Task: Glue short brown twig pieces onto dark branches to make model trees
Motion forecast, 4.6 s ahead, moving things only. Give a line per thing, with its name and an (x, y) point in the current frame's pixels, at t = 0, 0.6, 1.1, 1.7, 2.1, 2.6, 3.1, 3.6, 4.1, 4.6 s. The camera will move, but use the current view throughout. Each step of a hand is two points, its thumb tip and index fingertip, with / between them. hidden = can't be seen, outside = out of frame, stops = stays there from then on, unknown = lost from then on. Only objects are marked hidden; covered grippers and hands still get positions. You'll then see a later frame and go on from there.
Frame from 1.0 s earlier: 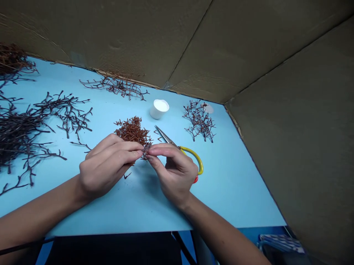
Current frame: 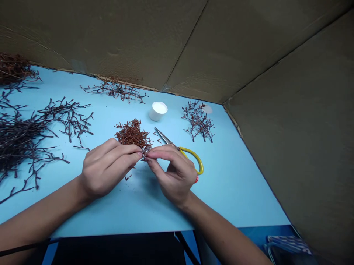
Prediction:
scissors with red and yellow handles: (179, 149) (176, 150) (187, 156) (171, 162) (174, 158) (176, 164) (175, 166) (176, 167) (181, 166) (204, 159)
dark forked branch: (143, 153) (126, 145) (129, 151) (126, 161) (128, 162) stops
left hand: (135, 156)/(142, 157) (136, 145)/(136, 141) (141, 150)/(137, 145) (142, 155)/(138, 144) (144, 158)/(142, 149) (142, 157)/(142, 148) (146, 165)/(151, 144) (147, 166)/(150, 132) (146, 165)/(149, 134) (139, 157)/(147, 151)
right hand: (149, 154)/(147, 154) (181, 164)/(178, 153) (191, 167)/(198, 167) (156, 184)/(174, 150) (161, 173)/(178, 147) (170, 166)/(187, 159) (171, 165)/(188, 159) (172, 166)/(190, 162) (174, 166)/(193, 165) (204, 160)/(223, 161)

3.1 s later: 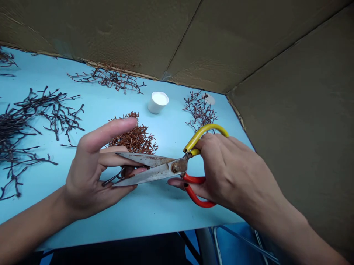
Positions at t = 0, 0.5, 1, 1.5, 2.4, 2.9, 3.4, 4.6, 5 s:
scissors with red and yellow handles: (179, 166) (180, 168) (186, 166) (212, 158) (207, 170) (173, 205) (155, 195) (149, 193) (149, 192)
dark forked branch: (123, 173) (124, 174) (124, 173) (125, 168) (135, 166) (141, 165) (119, 165) (104, 180) (103, 178)
left hand: (146, 169)/(152, 146) (146, 170)/(151, 130) (145, 169)/(150, 133) (137, 159)/(147, 152) (129, 177)/(155, 161) (131, 185)/(145, 156) (105, 161)/(131, 146) (106, 159)/(126, 157) (104, 156)/(122, 158)
right hand: (175, 167)/(194, 158) (176, 167)/(196, 162) (179, 168)/(200, 164) (215, 160)/(235, 161) (202, 178)/(220, 181) (149, 224)/(177, 213) (137, 214)/(163, 202) (126, 212)/(154, 198) (131, 209)/(155, 198)

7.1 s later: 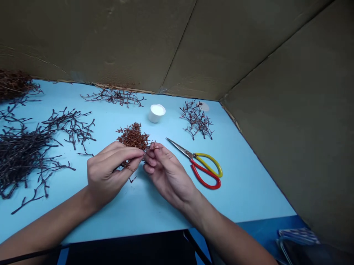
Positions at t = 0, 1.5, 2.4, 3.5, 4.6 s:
dark forked branch: (138, 157) (141, 157) (142, 161) (143, 155) (135, 144)
short brown twig piece: (154, 148) (144, 154) (145, 155) (147, 151) (160, 135)
left hand: (140, 154)/(144, 154) (136, 156)/(143, 156) (138, 159)/(144, 160) (141, 153)/(146, 155) (144, 149)/(144, 136)
right hand: (155, 146)/(154, 149) (142, 153)/(144, 159) (142, 155)/(144, 159) (145, 151)/(146, 155) (157, 134)/(158, 138)

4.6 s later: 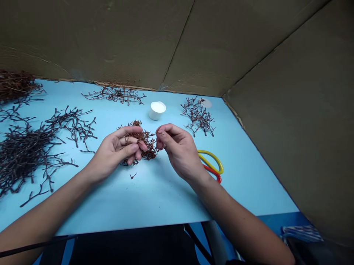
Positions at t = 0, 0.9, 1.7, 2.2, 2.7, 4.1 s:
dark forked branch: (135, 141) (145, 161) (143, 158) (143, 158) (141, 156) (141, 149)
short brown twig piece: (159, 132) (153, 149) (152, 154) (152, 155) (151, 153) (146, 148)
left hand: (143, 146)/(144, 133) (151, 164)/(148, 159) (148, 159)/(145, 159) (146, 160)/(140, 161) (146, 158)/(141, 159) (145, 146)/(141, 152)
right hand: (156, 131)/(157, 135) (150, 147)/(150, 152) (149, 150)/(149, 156) (150, 153)/(148, 157) (149, 151)/(148, 155) (144, 151)/(146, 150)

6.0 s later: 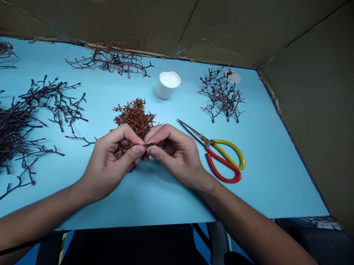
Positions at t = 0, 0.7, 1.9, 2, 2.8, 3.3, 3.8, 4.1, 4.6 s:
dark forked branch: (141, 146) (142, 144) (141, 142) (140, 142) (144, 151) (119, 119) (114, 114) (125, 119) (135, 130)
short brown V-shaped twig piece: (131, 170) (131, 170) (131, 170) (131, 170) (131, 170) (131, 170) (129, 161) (153, 130) (147, 135)
left hand: (149, 143)/(139, 151) (148, 139)/(138, 145) (143, 138)/(140, 140) (142, 138)/(139, 141) (142, 148)/(146, 150) (131, 120)/(125, 115) (124, 112)/(125, 101) (134, 126)/(128, 105) (139, 132)/(128, 117)
right hand: (146, 150)/(151, 148) (146, 148)/(150, 139) (147, 142)/(145, 141) (146, 143)/(145, 143) (148, 150)/(146, 155) (151, 138)/(148, 135) (132, 163)/(130, 163) (152, 131)/(151, 128) (145, 135)/(145, 133)

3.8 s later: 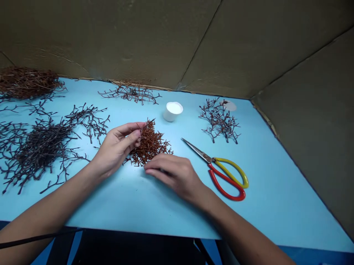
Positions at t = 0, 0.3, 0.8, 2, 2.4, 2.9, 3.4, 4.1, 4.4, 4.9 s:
dark forked branch: (139, 133) (145, 137) (151, 145) (147, 136) (149, 138) (166, 144) (231, 125) (227, 129) stops
short brown V-shaped twig piece: (144, 169) (164, 146) (159, 149) (153, 142) (152, 142) hidden hidden hidden hidden hidden
left hand: (145, 132)/(145, 124) (151, 142)/(146, 127) (154, 146)/(145, 135) (147, 141)/(135, 136) (148, 142)/(134, 137) (154, 148)/(144, 136) (150, 143)/(146, 132) (130, 119)/(121, 117) (110, 100)/(99, 98) (103, 98)/(92, 91)
right hand: (147, 171)/(145, 171) (163, 146)/(162, 144) (158, 149)/(158, 148) (156, 154)/(153, 143) (156, 154)/(151, 142) (168, 144)/(168, 136) (235, 119)/(229, 120) (199, 129)/(199, 135) (178, 143)/(177, 156) (169, 151)/(163, 155)

